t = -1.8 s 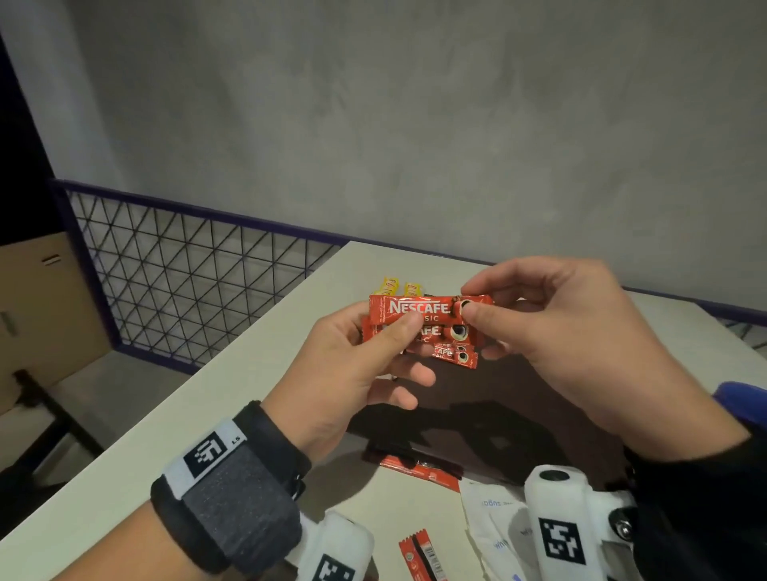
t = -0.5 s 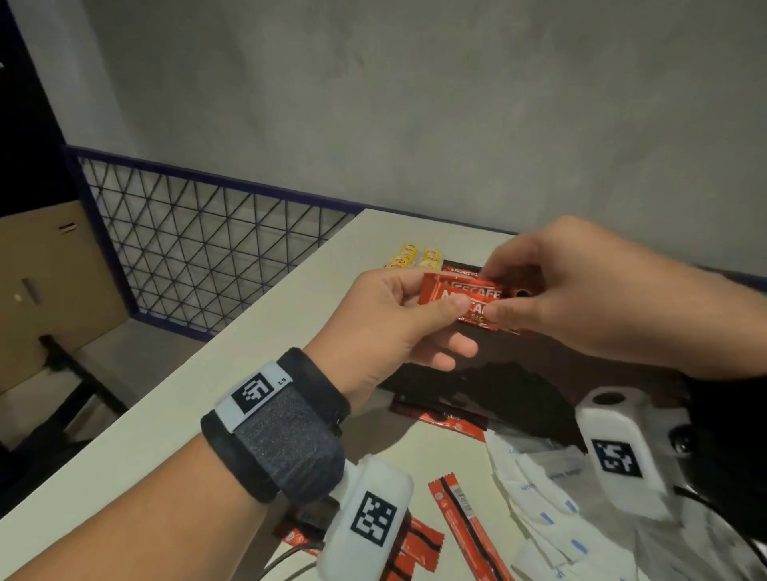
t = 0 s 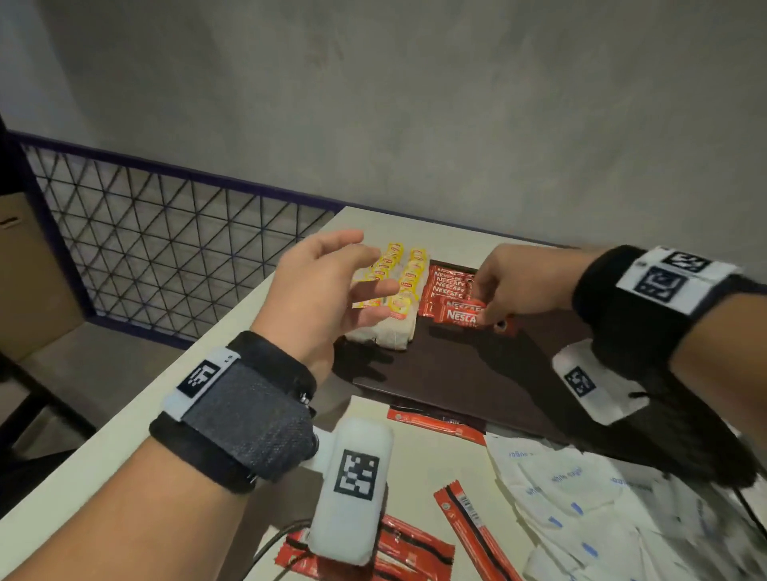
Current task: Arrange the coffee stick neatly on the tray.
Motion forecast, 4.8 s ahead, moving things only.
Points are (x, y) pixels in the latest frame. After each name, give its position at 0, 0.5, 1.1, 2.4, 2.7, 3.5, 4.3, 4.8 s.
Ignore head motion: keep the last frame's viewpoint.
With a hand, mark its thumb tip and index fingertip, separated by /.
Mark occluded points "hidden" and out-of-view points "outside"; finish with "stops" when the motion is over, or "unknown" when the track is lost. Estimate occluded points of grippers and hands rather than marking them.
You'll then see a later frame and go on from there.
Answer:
bunch of red Nescafe sticks: (470, 315) (465, 324) (460, 325) (450, 323) stops
red Nescafe coffee stick: (436, 422) (436, 422) (436, 422) (436, 422) (436, 422) (423, 449) hidden hidden
red Nescafe coffee stick: (477, 534) (477, 534) (477, 534) (477, 534) (477, 534) (477, 534) (474, 561) (460, 515)
red Nescafe coffee stick: (407, 541) (407, 541) (407, 541) (407, 541) (407, 541) (407, 541) (407, 541) (369, 532)
red Nescafe coffee stick: (354, 567) (354, 567) (354, 567) (354, 567) (354, 567) (354, 567) (354, 567) (338, 557)
left hand: (378, 250)/(371, 231) (372, 251)/(369, 235) (368, 246)/(368, 244) (362, 230)/(371, 247) (360, 232)/(367, 247) (361, 235)/(367, 250) (342, 229)/(350, 243) (340, 224)/(350, 238)
right hand: (474, 319)/(479, 311) (466, 329)/(457, 311) (453, 325)/(452, 307) (463, 340)/(471, 326) (443, 335)/(460, 324) (419, 486)/(418, 452) (416, 548)/(431, 511) outside/(341, 511)

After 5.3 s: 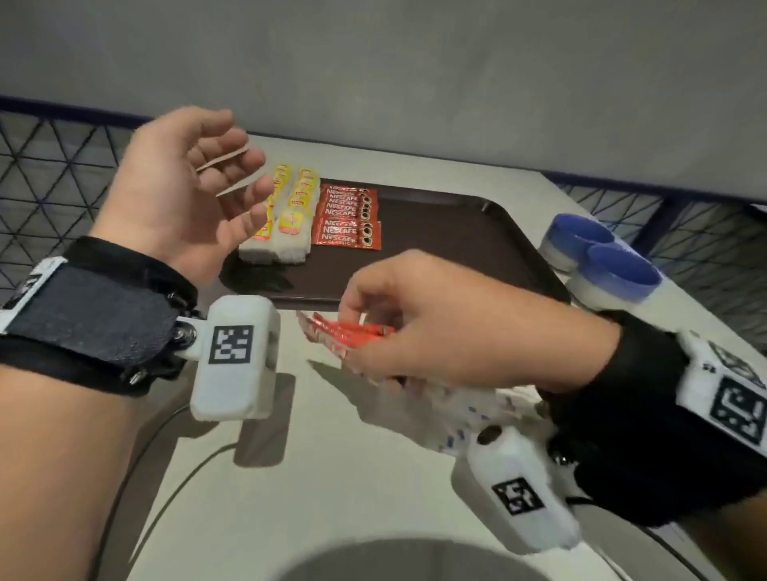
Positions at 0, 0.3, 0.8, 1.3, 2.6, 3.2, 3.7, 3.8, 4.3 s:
red Nescafe coffee stick: (348, 326) (364, 220) hidden hidden hidden (369, 212) (358, 202) (356, 201) (345, 192)
red Nescafe coffee stick: (342, 333) (362, 179) (356, 218) (354, 211) (335, 201) (379, 218) (371, 235) (369, 234) (341, 220)
red Nescafe coffee stick: (338, 338) (430, 235) (436, 252) (429, 223) (409, 200) (444, 160) (403, 201) (398, 202) (423, 181)
red Nescafe coffee stick: (333, 344) (414, 190) (413, 220) (424, 190) (428, 183) (436, 181) (423, 204) (424, 204) (410, 208)
left hand: (225, 116)/(243, 136) (404, 133)/(407, 167) (422, 200)/(421, 208) (441, 211)/(442, 223) (428, 199)/(423, 207) (447, 214)/(439, 233) (435, 230)/(436, 233) (431, 225)/(434, 232) (415, 202)/(411, 223)
right hand: (354, 359)/(355, 346) (415, 200)/(389, 193) (433, 211)/(418, 209) (452, 208)/(437, 202) (455, 211)/(460, 182) (479, 195)/(480, 172) (452, 215)/(454, 200) (455, 215)/(457, 199) (446, 218)/(446, 196)

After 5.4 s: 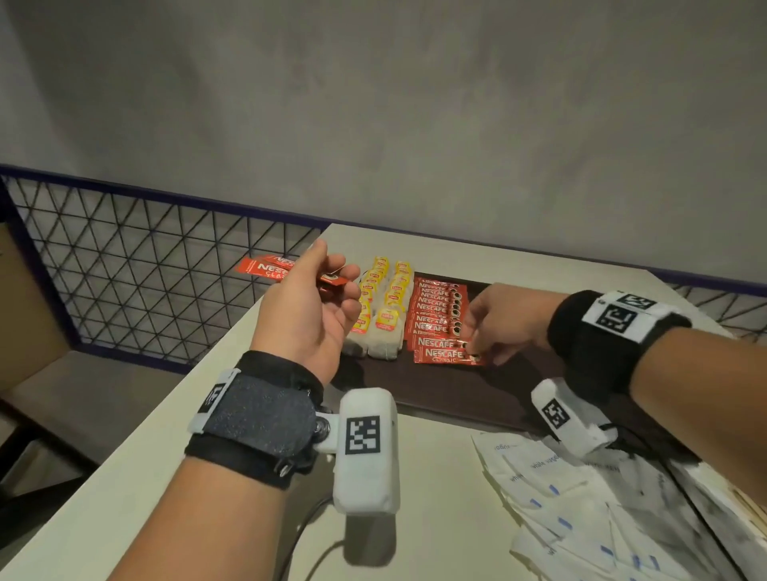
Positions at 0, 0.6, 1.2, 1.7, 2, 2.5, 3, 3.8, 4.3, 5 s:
red Nescafe coffee stick: (306, 268) (314, 272) (319, 275) (322, 273) (325, 274) (324, 273) (327, 274) (440, 293) (492, 309) (506, 310)
red Nescafe coffee stick: (285, 273) (296, 274) (300, 276) (304, 276) (306, 276) (305, 275) (310, 276) (421, 296) (477, 321) (501, 339)
red Nescafe coffee stick: (451, 356) (446, 358) (439, 375) (439, 375) (439, 375) (436, 366) (428, 351) hidden hidden hidden
left hand: (325, 241)/(342, 261) (326, 246)/(353, 265) (333, 250)/(356, 267) (337, 252)/(361, 268) (341, 252)/(362, 268) (340, 253)/(361, 268) (342, 252)/(366, 268) (445, 280)/(490, 300) (502, 325)/(498, 328) (504, 339)/(492, 317)
right hand: (471, 348)/(467, 341) (455, 361)/(458, 333) (467, 339)/(458, 330) (452, 326)/(450, 324) (434, 339)/(434, 337) (438, 372)/(442, 357) (434, 351)/(439, 338) (460, 335)/(442, 343) (499, 357)/(490, 349) (536, 325)/(529, 308)

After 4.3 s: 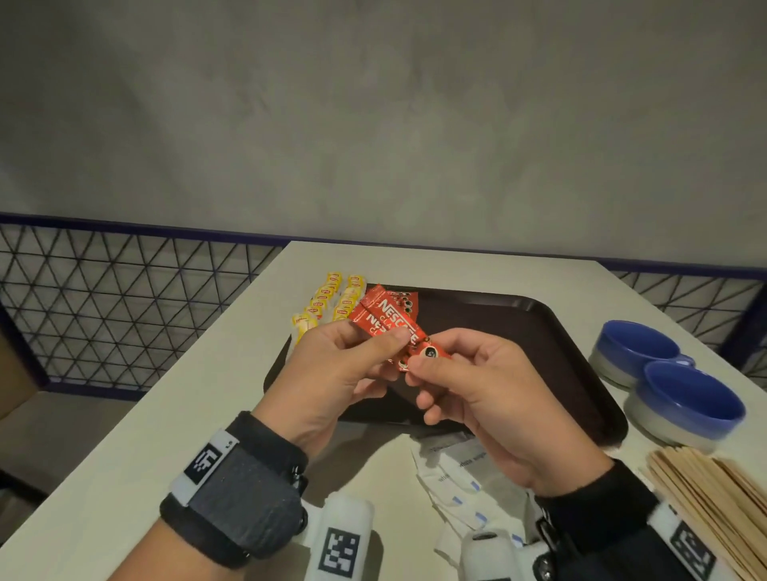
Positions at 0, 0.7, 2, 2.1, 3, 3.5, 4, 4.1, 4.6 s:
red Nescafe coffee stick: (404, 321) (415, 321) (370, 290) (366, 290) (386, 365) (378, 368) (377, 367) (377, 367) (386, 366)
red Nescafe coffee stick: (388, 334) (412, 349) (368, 307) (363, 306) (382, 373) (385, 381) stops
left hand: (407, 337)/(408, 340) (412, 350)/(412, 328) (367, 309)/(373, 299) (366, 307)/(371, 297) (293, 282)/(290, 286) (294, 280)/(291, 287) (296, 283)/(293, 288) (296, 283)/(294, 289) (300, 285)/(299, 290)
right hand: (413, 366)/(410, 358) (442, 333)/(438, 317) (398, 300)/(400, 277) (384, 307)/(384, 292) (396, 379)/(392, 364) (379, 363)/(383, 345) (377, 367)/(377, 364) (381, 364)/(379, 362) (381, 350)/(380, 346)

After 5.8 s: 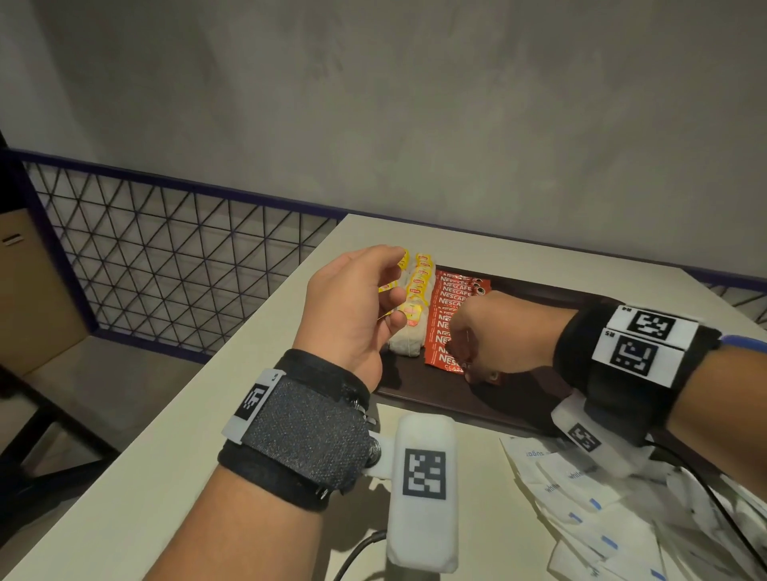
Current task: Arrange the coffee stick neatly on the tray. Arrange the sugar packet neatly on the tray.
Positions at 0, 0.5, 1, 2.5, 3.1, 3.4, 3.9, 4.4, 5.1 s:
bunch of white sugar packets: hidden hidden outside outside outside outside outside outside (613, 356)
bunch of white sugar packets: hidden hidden outside outside outside (674, 576) (627, 430) (613, 377) (555, 363)
left hand: (402, 251)/(401, 254) (449, 221)/(441, 229) outside/(648, 478) outside/(624, 525) (689, 567)/(625, 507) (687, 556)/(641, 508) (638, 430)/(623, 418) (634, 377)/(644, 371) (602, 354)/(591, 335)
right hand: (461, 377)/(460, 358) (510, 342)/(523, 340) outside/(712, 511) outside outside outside outside outside (612, 356)/(592, 334)

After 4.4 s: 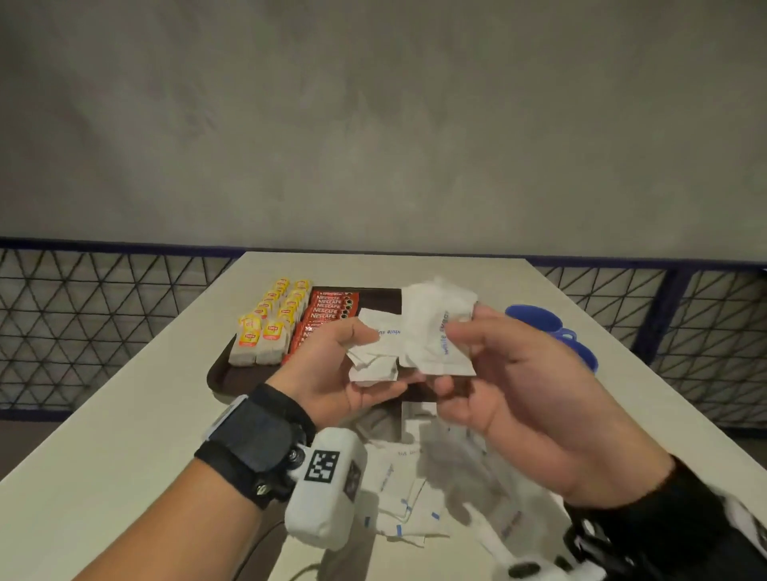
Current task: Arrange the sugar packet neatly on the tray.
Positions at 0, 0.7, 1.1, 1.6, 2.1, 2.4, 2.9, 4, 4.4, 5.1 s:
bunch of white sugar packets: (436, 327) (386, 334) (389, 327) (389, 325) (391, 331) (373, 343) (394, 328) stops
bunch of white sugar packets: (376, 347) (350, 346) (341, 340) (339, 342) (350, 344) (341, 341) (341, 346) (349, 345) (349, 345) (340, 341)
left hand: (381, 345)/(407, 340) (376, 334)/(379, 322) (368, 332)/(360, 315) (357, 333)/(353, 317) (357, 317)/(371, 316) (361, 338)/(359, 312) (365, 330)/(360, 317) (376, 339)/(371, 315) (375, 345)/(368, 316) (363, 335)/(362, 317)
right hand: (444, 336)/(421, 323) (387, 334)/(376, 321) (391, 326)/(396, 336) (398, 323)/(392, 327) (383, 336)/(381, 331) (377, 343)/(370, 333) (393, 327)/(394, 317) (383, 333)/(397, 310) (395, 328)/(392, 322) (397, 330)/(390, 330)

